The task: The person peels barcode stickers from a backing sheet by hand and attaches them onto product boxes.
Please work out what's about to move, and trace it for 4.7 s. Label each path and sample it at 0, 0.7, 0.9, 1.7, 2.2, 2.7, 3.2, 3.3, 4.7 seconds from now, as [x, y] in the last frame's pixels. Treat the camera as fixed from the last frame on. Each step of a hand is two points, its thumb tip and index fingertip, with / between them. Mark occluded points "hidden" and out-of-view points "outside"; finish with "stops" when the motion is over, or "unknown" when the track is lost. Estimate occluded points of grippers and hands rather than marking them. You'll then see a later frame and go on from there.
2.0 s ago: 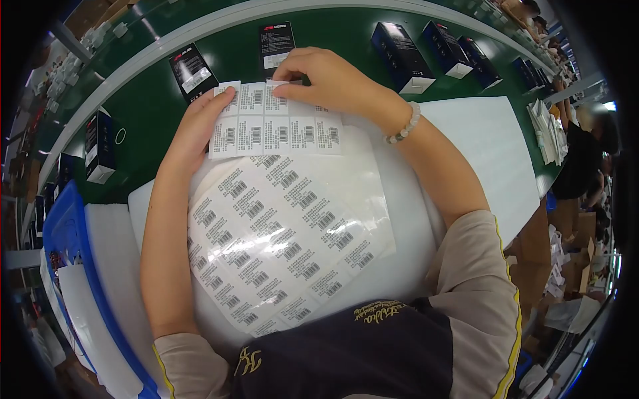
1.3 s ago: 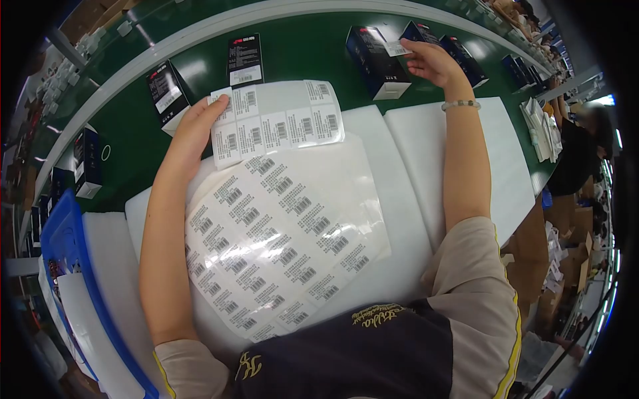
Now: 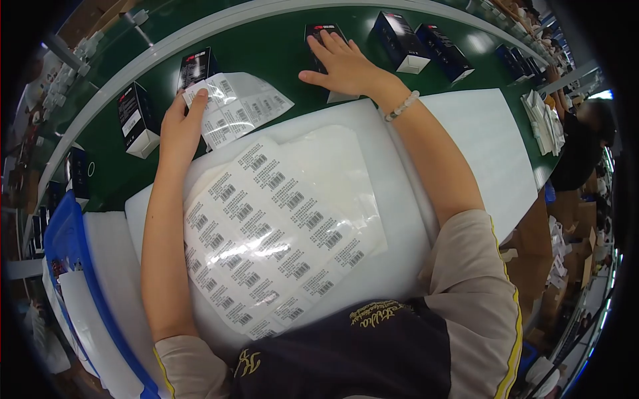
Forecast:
white sticker backing sheet: [236, 106] [225, 109] [225, 108] [246, 99] [233, 91] [212, 81] [200, 68] [206, 66] [271, 148]
white barcode sticker: hidden hidden hidden [288, 63] [261, 50] [302, 35] [327, 44] [325, 46] [218, 77]
white barcode sticker: [222, 88] [228, 85] [228, 84] [216, 79] [191, 82] [171, 79] hidden hidden [251, 113]
left hand: [203, 93]/[198, 98] [207, 94]/[208, 100] [210, 94]/[213, 96] [191, 86]/[207, 87] [179, 91]/[193, 93] [157, 95]/[173, 87] [144, 93]/[161, 79] [149, 92]/[166, 77] [232, 99]/[238, 112]
right hand: [303, 72]/[314, 39] [270, 97]/[259, 63] [274, 109]/[259, 79] [270, 83]/[271, 52] [278, 54]/[274, 24] [319, 26]/[316, 29] [339, 34]/[337, 37] [334, 39]/[334, 40] [257, 105]/[259, 99]

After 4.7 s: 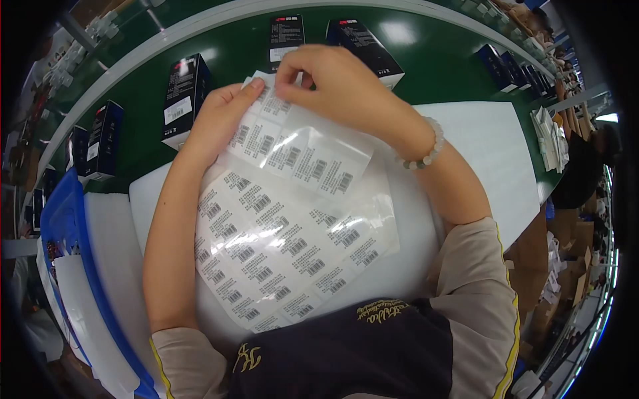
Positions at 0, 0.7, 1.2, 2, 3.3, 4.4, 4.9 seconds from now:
white sticker backing sheet: [295, 140] [296, 143] [301, 145] [294, 139] [290, 153] [306, 135] [299, 154]
dark blue product box: [367, 50] [367, 50] [324, 42] [524, 128] hidden hidden hidden
white barcode sticker: [277, 103] [353, 56] hidden hidden hidden hidden hidden
left hand: [257, 86]/[261, 100] [258, 82]/[263, 100] [260, 87]/[263, 102] [253, 87]/[259, 102] [251, 89]/[249, 118] [276, 88]/[276, 104] [272, 111]/[271, 119]
right hand: [286, 94]/[288, 88] [362, 49]/[361, 48] [328, 73]/[332, 45] [530, 155]/[529, 130] [252, 79]/[255, 84] [526, 68]/outside [481, 13]/outside

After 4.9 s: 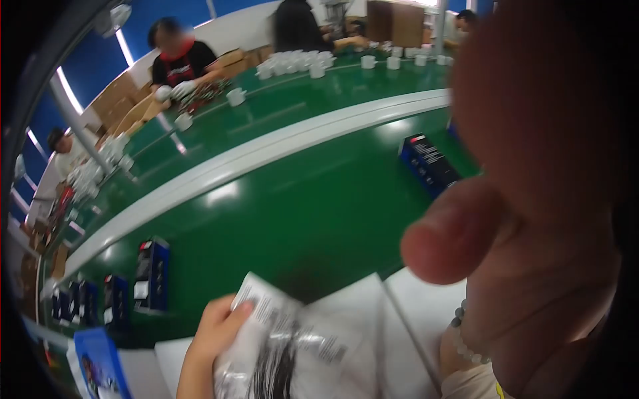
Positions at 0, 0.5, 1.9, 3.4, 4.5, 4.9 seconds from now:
white sticker backing sheet: [285, 344] [296, 313] [375, 312] [421, 280] [414, 286] [422, 283]
dark blue product box: [429, 165] [429, 165] [429, 165] [429, 165] [411, 167] [517, 145]
white barcode sticker: hidden hidden hidden [474, 143] [447, 178] [528, 187]
left hand: [250, 307]/[253, 312] [258, 291]/[268, 295] [332, 278]/[328, 284] [392, 245]/[387, 256] [380, 254]/[375, 264] [386, 252]/[384, 254]
right hand: [440, 137]/[431, 57] [552, 99]/[551, 29] [525, 133]/[503, 49] [461, 140]/[455, 147] [414, 206]/[416, 160] [531, 166]/[528, 140]

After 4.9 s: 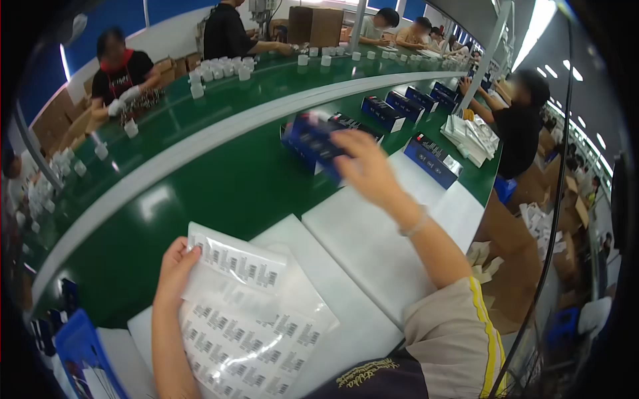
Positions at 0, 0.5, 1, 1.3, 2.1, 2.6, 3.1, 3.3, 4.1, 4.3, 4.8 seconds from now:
white sticker backing sheet: [235, 274] [233, 269] [227, 267] [227, 270] [228, 269] [229, 269] [231, 269] [232, 270] [223, 264] [221, 262] [217, 255]
dark blue product box: [321, 146] [408, 171] stops
dark blue product box: [293, 140] [293, 140] [293, 140] [293, 140] [293, 140] [242, 171] [391, 164] [393, 180] [409, 177] stops
white barcode sticker: [307, 187] [424, 183] hidden hidden hidden hidden hidden hidden hidden hidden hidden
white barcode sticker: hidden hidden hidden hidden [267, 164] [251, 175] hidden hidden hidden hidden hidden
white barcode sticker: hidden hidden hidden hidden hidden hidden hidden [249, 240] [242, 242] [241, 243] [230, 240]
left hand: [197, 251]/[197, 252] [200, 253]/[198, 252] [189, 239]/[199, 246] [186, 239]/[195, 247] [191, 247]/[202, 256] [192, 246]/[200, 254] [193, 245]/[201, 252] [192, 247]/[200, 251] [186, 244]/[195, 247] [186, 244]/[194, 249] [182, 241]/[192, 247]
right hand: [342, 163]/[337, 138] [316, 203]/[311, 180] [234, 246]/[228, 224] [220, 238]/[211, 228] [271, 154]/[272, 161] [252, 202]/[248, 172] [405, 192]/[399, 166] [387, 210]/[381, 182] [237, 236]/[233, 220] [239, 248]/[234, 229] [230, 236]/[224, 228]

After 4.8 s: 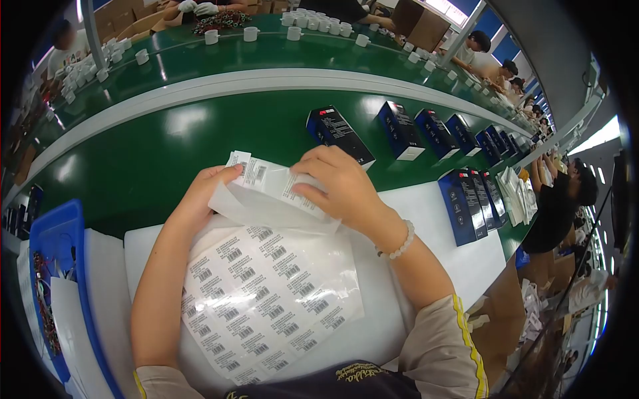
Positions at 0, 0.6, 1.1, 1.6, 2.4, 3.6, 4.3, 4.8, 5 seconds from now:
white sticker backing sheet: [275, 198] [274, 231] [277, 232] [276, 230] [277, 202] [277, 225] [283, 224] [282, 227] [283, 231]
dark blue product box: [337, 135] [337, 135] [337, 135] [422, 153] [458, 210] stops
dark blue product box: [399, 130] [399, 130] [399, 130] [399, 130] [399, 130] [399, 130] [422, 214] [431, 210] [431, 210]
white barcode sticker: [297, 188] [337, 148] [319, 152] [425, 135] [467, 228] stops
white barcode sticker: [325, 214] [330, 226] [333, 224] [328, 216] [317, 171] [321, 136] [397, 189] [447, 229] [447, 229]
white barcode sticker: [257, 174] [271, 193] [273, 192] [269, 188] [257, 167] [266, 183] [268, 182] [264, 189] [267, 188]
white barcode sticker: hidden [253, 178] [255, 177] [251, 176] [236, 161] [247, 173] stops
left hand: [237, 166]/[243, 178] [249, 184]/[250, 196] [253, 185]/[252, 197] [252, 182]/[253, 190] [235, 165]/[237, 176] [244, 178]/[247, 189] [247, 184]/[248, 194] [247, 175]/[251, 188] [248, 181]/[248, 197]
right hand: [303, 183]/[301, 172] [343, 138]/[342, 135] [316, 155]/[322, 137] [443, 174]/[439, 155] [314, 175]/[311, 164] [322, 128]/[325, 102] [426, 238]/[426, 209] [275, 182]/[277, 172] [278, 180]/[278, 168]

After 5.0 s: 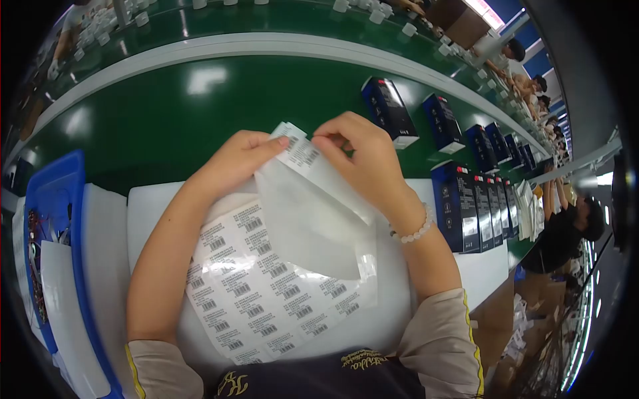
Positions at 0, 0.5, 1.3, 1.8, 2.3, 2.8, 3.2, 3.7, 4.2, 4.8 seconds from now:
white sticker backing sheet: [315, 204] [317, 211] [318, 203] [319, 207] [313, 200] [311, 200] [312, 205] [320, 217] [323, 207] [323, 212]
dark blue product box: [389, 111] [389, 111] [389, 111] [389, 111] [369, 108] [517, 172] [507, 184] stops
white barcode sticker: [305, 155] [307, 161] [370, 114] [355, 112] hidden hidden hidden hidden hidden hidden
white barcode sticker: [288, 136] [287, 138] [288, 140] [291, 142] [287, 138] [286, 139] [289, 140] [296, 145] [362, 105] [356, 109]
left hand: [284, 144]/[280, 162] [287, 145]/[279, 167] [286, 146]/[276, 168] [289, 148]/[277, 170] [286, 147]/[279, 162] [285, 144]/[281, 161] [289, 149]/[282, 163] [294, 153]/[284, 173] [294, 164]/[273, 183] [296, 167]/[274, 184]
right hand: [320, 148]/[322, 135] [316, 159]/[318, 148] [381, 109]/[380, 108] [362, 106]/[376, 91] [376, 123]/[389, 101] [539, 186]/[540, 182] [483, 135]/[479, 134] [302, 135]/[306, 130] [372, 99]/[373, 95] [366, 105]/[369, 101]

